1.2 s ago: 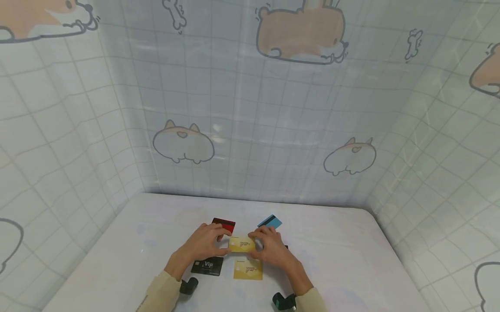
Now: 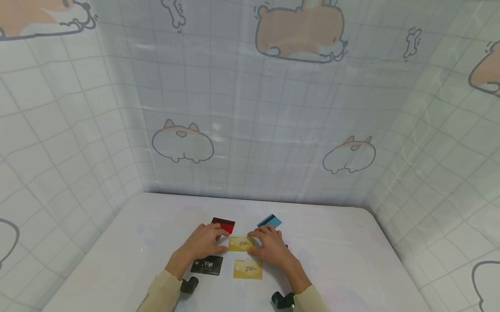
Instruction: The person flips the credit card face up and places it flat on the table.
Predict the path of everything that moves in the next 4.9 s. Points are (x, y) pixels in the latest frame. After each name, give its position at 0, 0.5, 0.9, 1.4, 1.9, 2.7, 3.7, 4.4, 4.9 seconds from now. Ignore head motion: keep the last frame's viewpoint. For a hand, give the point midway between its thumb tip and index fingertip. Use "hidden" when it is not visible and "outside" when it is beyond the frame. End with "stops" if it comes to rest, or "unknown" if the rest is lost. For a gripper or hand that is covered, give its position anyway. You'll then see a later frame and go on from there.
left hand: (220, 246) (219, 248) (223, 248) (234, 245) (244, 246) (251, 244) (249, 229) (256, 228) (258, 229)
right hand: (241, 246) (240, 248) (242, 246) (253, 243) (266, 245) (278, 245) (277, 228) (272, 225) (271, 224)

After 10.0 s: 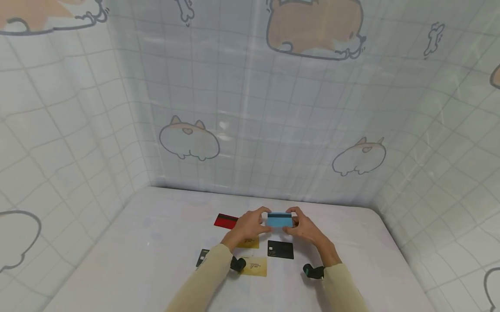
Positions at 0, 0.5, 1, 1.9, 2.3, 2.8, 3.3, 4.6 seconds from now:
right hand: (278, 222) (278, 221) (277, 219) (271, 220) (270, 222) (270, 223) (269, 225) (276, 228)

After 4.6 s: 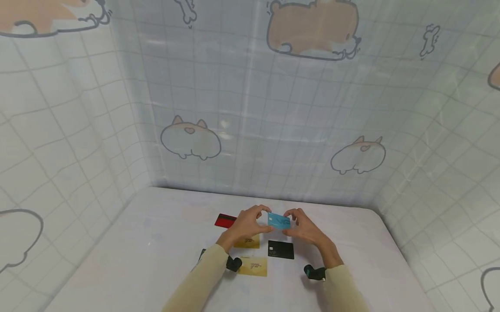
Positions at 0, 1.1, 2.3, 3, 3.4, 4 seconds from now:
left hand: (266, 222) (264, 230) (262, 230) (262, 230) (261, 229) (245, 217)
right hand: (276, 226) (277, 231) (275, 231) (275, 231) (274, 230) (259, 224)

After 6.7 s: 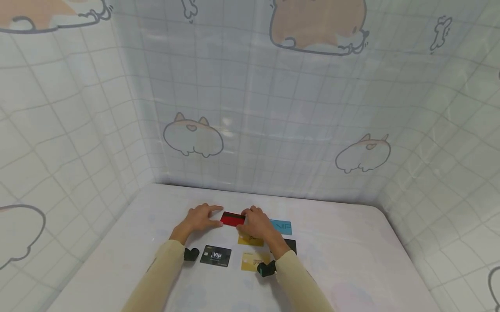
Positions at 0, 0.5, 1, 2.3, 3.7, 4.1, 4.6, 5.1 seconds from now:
left hand: (214, 218) (215, 220) (216, 219) (215, 224) (217, 218) (218, 218) (220, 221) (220, 227)

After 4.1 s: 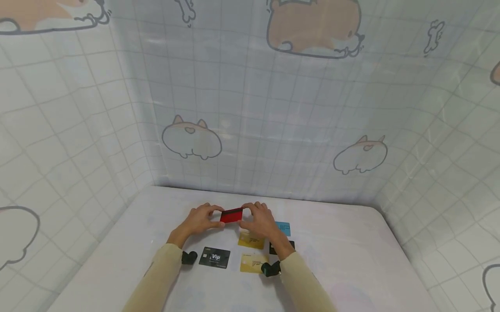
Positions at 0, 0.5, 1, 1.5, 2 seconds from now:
right hand: (233, 216) (231, 216) (225, 218) stops

